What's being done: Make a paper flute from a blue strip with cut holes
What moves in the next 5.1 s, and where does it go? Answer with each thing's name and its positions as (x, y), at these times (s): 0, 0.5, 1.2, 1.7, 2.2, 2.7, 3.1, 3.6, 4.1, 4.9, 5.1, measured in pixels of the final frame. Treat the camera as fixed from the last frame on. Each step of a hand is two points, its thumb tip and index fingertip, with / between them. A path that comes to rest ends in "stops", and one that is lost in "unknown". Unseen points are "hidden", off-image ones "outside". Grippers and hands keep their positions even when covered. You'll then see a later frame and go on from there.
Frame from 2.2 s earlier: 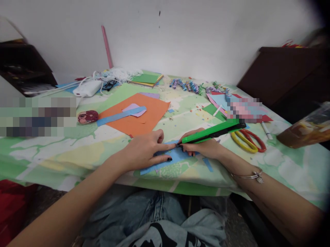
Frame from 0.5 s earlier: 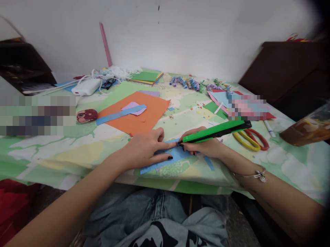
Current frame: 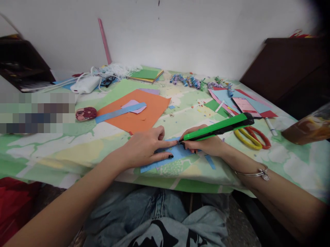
blue paper strip with cut holes: (170, 152) (170, 153) (172, 154) (176, 157) (176, 157) (177, 157) (185, 157) stops
left hand: (171, 155)/(177, 144) (171, 155)/(178, 143) (173, 154)/(176, 143) (176, 183)/(179, 147) (174, 187)/(178, 147) (158, 181)/(177, 151) (179, 177)/(183, 155) (171, 176)/(185, 156) (172, 175)/(186, 156) (172, 177)/(185, 156) (176, 179)/(186, 156)

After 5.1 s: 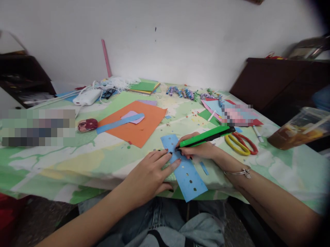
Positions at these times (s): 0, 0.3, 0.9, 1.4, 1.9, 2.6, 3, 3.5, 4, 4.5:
left hand: (173, 186)/(181, 163) (176, 184)/(181, 163) (165, 173)/(181, 162) (164, 176)/(180, 162) (165, 176)/(180, 162) (164, 177)/(181, 163) (165, 151)/(172, 148) (170, 141)/(171, 137) (172, 148)/(171, 138) (172, 148)/(171, 139)

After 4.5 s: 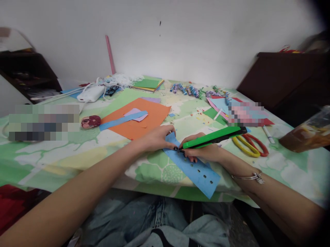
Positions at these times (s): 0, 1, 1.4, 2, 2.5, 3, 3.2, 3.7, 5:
blue paper strip with cut holes: (188, 161) (188, 160) (187, 160) (187, 159) (181, 156) (178, 156) (178, 156) (178, 157) (179, 118)
green and black utility knife: (214, 138) (212, 137) (214, 137) (215, 137) (215, 139) (213, 138) (214, 137) (214, 141) (202, 117)
left hand: (176, 147)/(175, 138) (175, 143)/(171, 139) (175, 146)/(171, 139) (175, 146)/(170, 139) (174, 143)/(167, 141) (177, 146)/(165, 145) (177, 146)/(165, 145) (176, 145)/(163, 146) (177, 124)/(167, 112)
right hand: (184, 153)/(180, 152) (181, 152)/(181, 154) (178, 149)/(184, 154) (179, 150)/(184, 154) (180, 151)/(186, 154) (181, 150)/(190, 155) (182, 150)/(190, 155) (180, 150)/(189, 154) (195, 139)/(200, 144)

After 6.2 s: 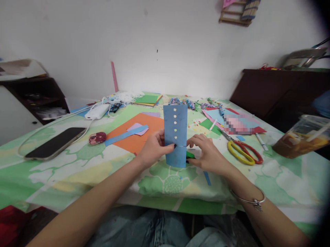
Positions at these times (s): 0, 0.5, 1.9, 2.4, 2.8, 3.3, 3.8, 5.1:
blue paper strip with cut holes: (176, 137) (179, 142) (179, 149) (182, 146) (182, 148) (183, 150) (186, 151) (186, 152)
left hand: (177, 145)/(176, 136) (180, 149)/(181, 141) (178, 154)/(181, 148) (182, 153)/(185, 148) (183, 153)/(185, 149) (184, 154)/(185, 151) (185, 154)/(187, 153) (185, 152)/(189, 151)
right hand: (190, 157)/(187, 148) (184, 151)/(183, 157) (187, 154)/(183, 160) (195, 143)/(192, 155) (189, 152)/(183, 147) (186, 155)/(179, 150) (187, 159)/(180, 151) (186, 160)/(180, 154)

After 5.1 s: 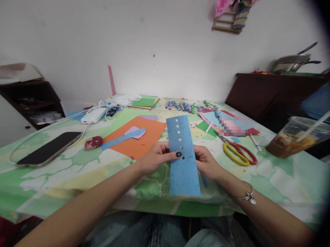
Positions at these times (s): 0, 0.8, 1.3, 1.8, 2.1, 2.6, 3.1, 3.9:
blue paper strip with cut holes: (183, 155) (180, 150) (181, 155) (180, 154) (180, 155) (179, 153) (167, 144) (171, 144)
left hand: (181, 155)/(185, 154) (181, 152)/(181, 151) (179, 152)/(181, 153) (181, 151)/(181, 149) (181, 151)/(181, 151) (179, 150)/(181, 149) (172, 138)/(170, 137) (176, 139)/(174, 139)
right hand: (183, 162)/(176, 157) (183, 157)/(176, 150) (181, 161)/(174, 152) (182, 159)/(174, 149) (182, 159)/(175, 149) (182, 158)/(175, 150) (185, 147)/(185, 151) (178, 143)/(177, 148)

